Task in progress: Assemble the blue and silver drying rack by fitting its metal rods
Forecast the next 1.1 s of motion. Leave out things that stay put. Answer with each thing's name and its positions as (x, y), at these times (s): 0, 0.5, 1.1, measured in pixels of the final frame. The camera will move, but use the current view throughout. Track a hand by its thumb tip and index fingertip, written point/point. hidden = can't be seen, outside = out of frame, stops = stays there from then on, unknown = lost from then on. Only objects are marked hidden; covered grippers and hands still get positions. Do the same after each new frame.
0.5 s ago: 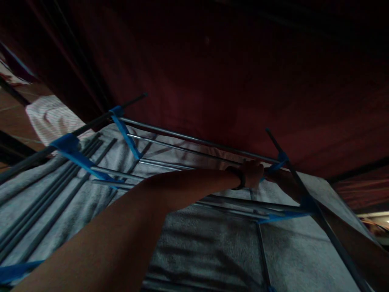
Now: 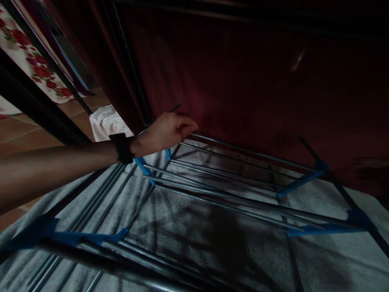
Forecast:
blue and silver drying rack: (219, 207) (219, 207) (208, 195)
left hand: (194, 126)/(197, 130) (152, 127)/(155, 128) (170, 160)/(172, 155)

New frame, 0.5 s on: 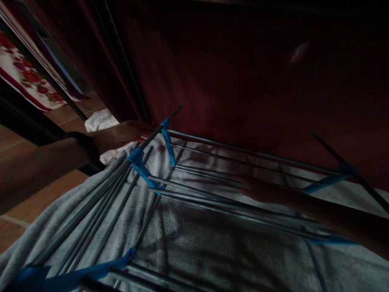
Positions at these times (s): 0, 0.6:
left hand: (155, 132)/(157, 134) (175, 166)/(177, 161)
right hand: (239, 192)/(230, 181) (221, 175)/(219, 176)

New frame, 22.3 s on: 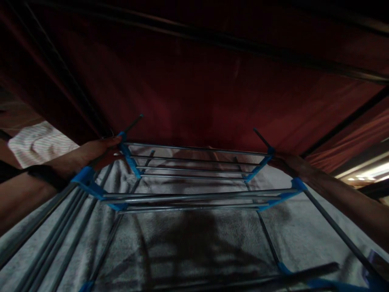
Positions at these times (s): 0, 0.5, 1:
left hand: (128, 132)/(131, 142) (134, 130)/(135, 136) (121, 148)/(120, 150)
right hand: (273, 155)/(270, 155) (268, 150)/(267, 151) (235, 186)/(226, 176)

